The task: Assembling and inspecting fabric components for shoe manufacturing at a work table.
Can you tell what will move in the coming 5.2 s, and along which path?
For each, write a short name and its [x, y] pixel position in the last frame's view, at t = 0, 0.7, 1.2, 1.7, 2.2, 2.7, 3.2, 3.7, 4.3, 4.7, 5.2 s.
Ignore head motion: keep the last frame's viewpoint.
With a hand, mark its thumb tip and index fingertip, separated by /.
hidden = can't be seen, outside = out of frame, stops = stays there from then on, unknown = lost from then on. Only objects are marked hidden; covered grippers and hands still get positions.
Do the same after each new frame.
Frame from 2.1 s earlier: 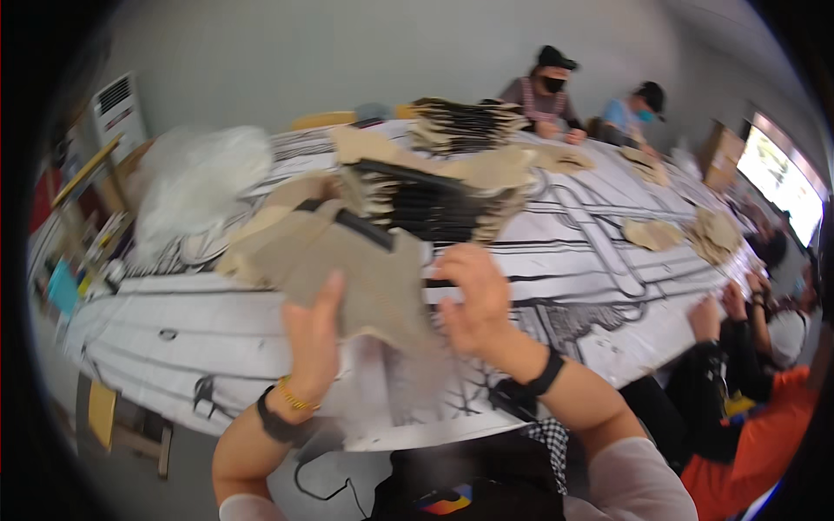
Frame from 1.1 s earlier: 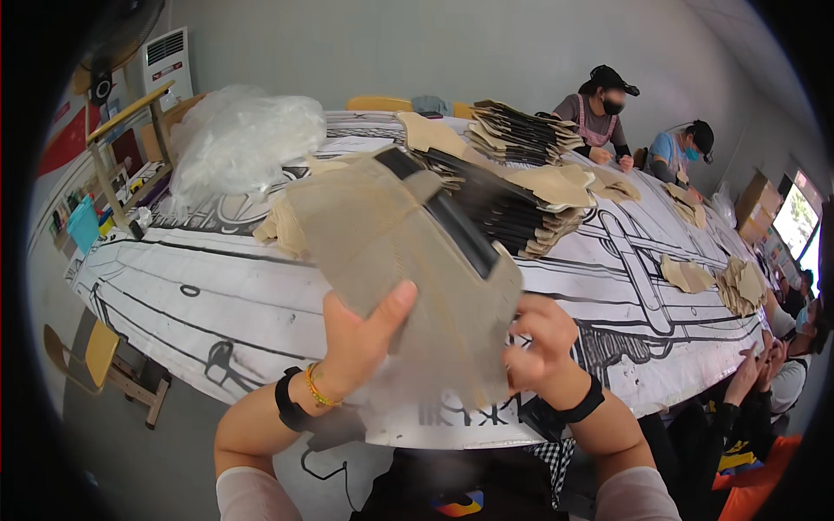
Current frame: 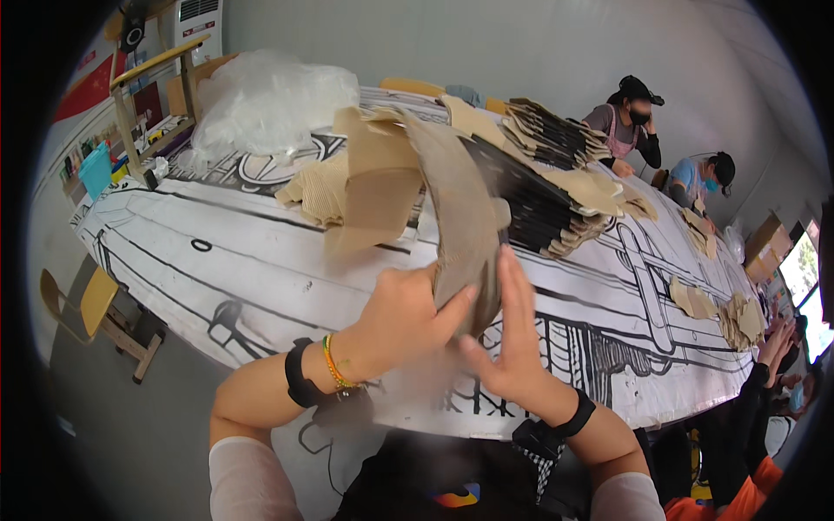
beige mesh shoe upper with black trim: [453, 202] [436, 234] [422, 256] [436, 260] [438, 266] [449, 263] [450, 258] [442, 258] [465, 247] [470, 240] [484, 238]
left hand: [469, 300]/[466, 273] [491, 339]/[477, 298] [475, 301]/[468, 297] [455, 270]/[450, 283] [467, 285]/[465, 292] [486, 358]/[478, 287] [453, 272]/[452, 273] [448, 271]/[453, 263] [451, 282]/[464, 259] [485, 338]/[490, 290] [481, 369]/[493, 276]
right hand: [461, 340]/[505, 259] [480, 354]/[474, 278] [491, 336]/[464, 310] [504, 338]/[464, 313] [503, 343]/[462, 322] [485, 326]/[460, 288] [551, 272]/[466, 273] [485, 306]/[493, 282] [502, 319]/[472, 288] [500, 315]/[485, 270] [460, 342]/[500, 262]

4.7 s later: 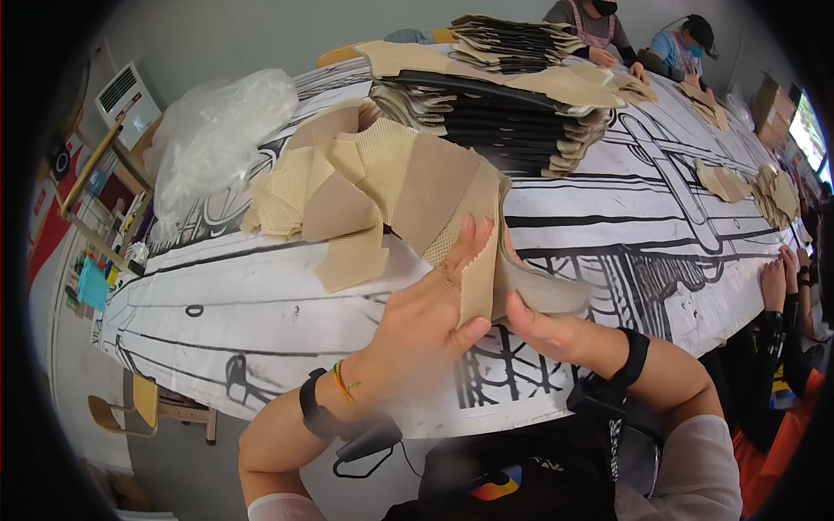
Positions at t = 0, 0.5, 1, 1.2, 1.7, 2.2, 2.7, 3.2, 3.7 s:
beige mesh shoe upper with black trim: [437, 202] [451, 194] [435, 234] [433, 234] [409, 241] [498, 318] [595, 141] [602, 134] [597, 147]
thin beige mesh fabric panel: [345, 232] [345, 232] [345, 232] [345, 232] [345, 232] [345, 232] [378, 218] [224, 296] [238, 256]
left hand: [492, 325]/[484, 255] [498, 364]/[475, 244] [432, 250]/[454, 240] [388, 234]/[433, 225] [356, 214]/[378, 230] [480, 382]/[474, 355] [395, 238]/[362, 183] [248, 204]/[211, 164] [445, 266]/[438, 223]
right hand: [502, 292]/[477, 226] [470, 327]/[484, 216] [477, 334]/[426, 279] [469, 335]/[419, 289] [485, 386]/[458, 383] [499, 297]/[485, 224] [623, 167]/[609, 136] [630, 156]/[614, 135] [602, 179]/[569, 152]

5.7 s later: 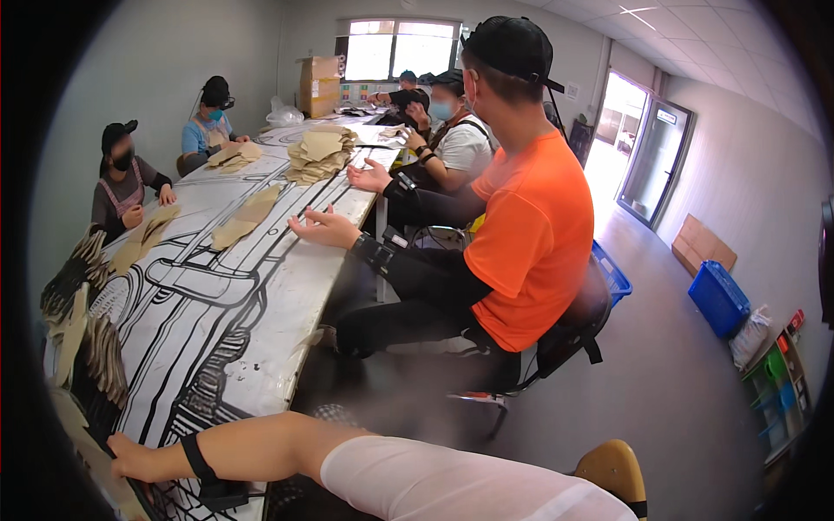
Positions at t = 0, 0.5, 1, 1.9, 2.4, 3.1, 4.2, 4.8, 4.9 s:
beige mesh shoe upper with black trim: hidden [101, 464] [112, 463] [112, 482] hidden [123, 494] [139, 502] [135, 495] [135, 495]
right hand: [120, 484]/[114, 467] [125, 481]/[119, 464] [137, 494]/[138, 491] [119, 480]/[127, 486] [117, 478]/[123, 480] [137, 498]/[131, 486] [153, 495]/[131, 470] [153, 494]/[146, 472] [154, 494]/[148, 472]

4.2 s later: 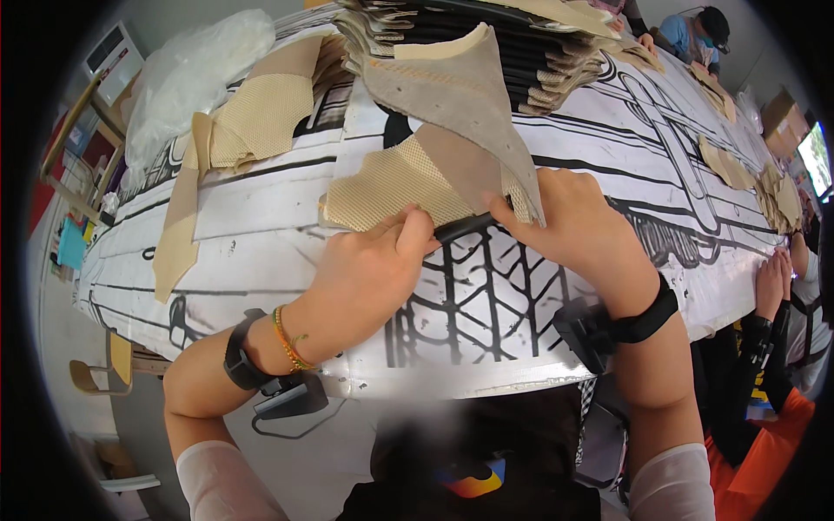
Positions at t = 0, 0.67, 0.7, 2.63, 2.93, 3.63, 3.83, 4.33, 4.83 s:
beige mesh shoe upper with black trim: [456, 169] [460, 158] [460, 158] [441, 252] [399, 273] [379, 178] [373, 188] [370, 193] [439, 142]
left hand: [429, 248]/[414, 240] [424, 303]/[443, 262] [428, 310]/[446, 271] [397, 201]/[395, 194] [363, 189]/[364, 158] [390, 197]/[301, 116] [389, 196]/[318, 115] [346, 181]/[293, 102] [445, 311]/[438, 182]
right hand: [493, 196]/[496, 146] [496, 196]/[505, 169] [496, 196]/[506, 172] [502, 137]/[485, 124] [424, 218]/[414, 190] [402, 226]/[404, 212] [416, 233]/[417, 201] [407, 231]/[416, 220] [465, 184]/[463, 168]

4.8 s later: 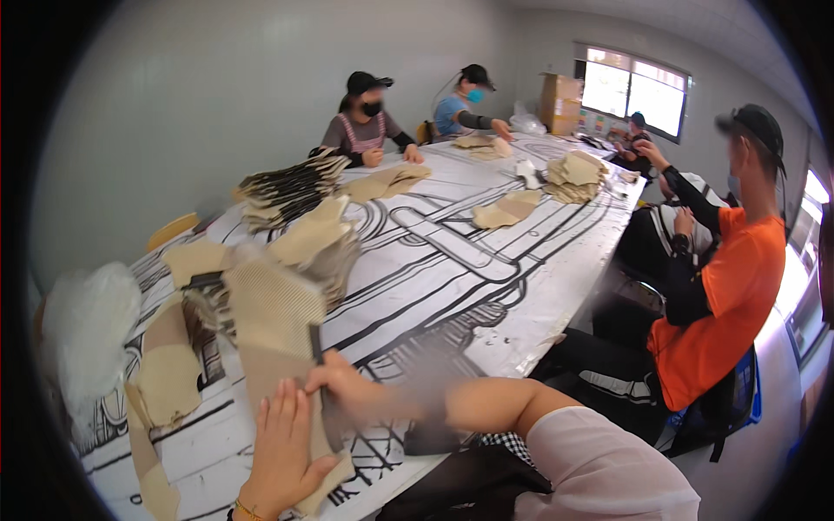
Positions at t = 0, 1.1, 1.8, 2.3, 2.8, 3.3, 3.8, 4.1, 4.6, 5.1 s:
beige mesh shoe upper with black trim: [280, 371] [307, 302] [261, 329] [195, 307] [195, 247] [232, 255] [245, 250] [246, 254] [262, 250] [244, 207]
left hand: [336, 460]/[292, 395] [234, 388]/[236, 374] [207, 391]/[237, 385] [161, 384]/[183, 377] [138, 293]/[156, 300] [166, 252]/[171, 267] [173, 250]/[180, 262] [176, 256]/[180, 269] [254, 282]/[258, 246] [247, 226]/[256, 200]
right hand: [308, 387]/[305, 375] [341, 316]/[330, 292] [332, 329]/[290, 336] [302, 411]/[279, 396] [301, 418]/[285, 418] [299, 419]/[282, 422] [299, 418]/[283, 422] [300, 420]/[283, 423] [299, 422]/[281, 425] [298, 425]/[280, 430]

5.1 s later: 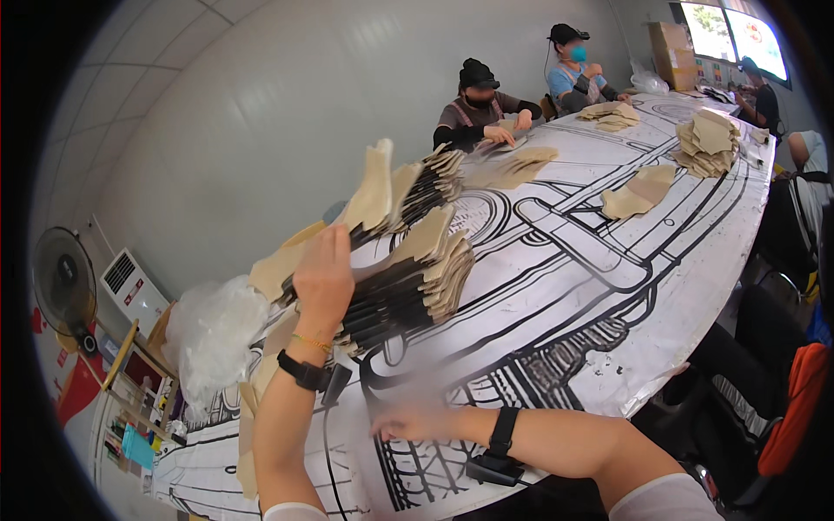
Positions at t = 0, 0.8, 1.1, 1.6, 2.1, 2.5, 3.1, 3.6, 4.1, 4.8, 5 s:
beige mesh shoe upper with black trim: [332, 237] [369, 262] stops
thin beige mesh fabric panel: [248, 436] [248, 436] [246, 422] [300, 399] [379, 409] [385, 416] [379, 401] [396, 413] [399, 416] [376, 493] [395, 499]
left hand: [340, 252]/[343, 228] [337, 358]/[333, 333] [265, 439]/[238, 429] [301, 416]/[294, 402] [335, 420]/[340, 411] [352, 438]/[359, 418] [363, 425]/[364, 408] [358, 421]/[362, 407] [347, 434]/[353, 421] [364, 501]/[359, 474] [375, 501]/[374, 471]
right hand: [392, 431]/[375, 434] [404, 427]/[383, 428] [402, 426]/[386, 427] [400, 431]/[371, 389] [397, 401]/[377, 397] [379, 434]/[374, 424] [396, 453]/[390, 458] [640, 500]/[635, 491] outside outside outside

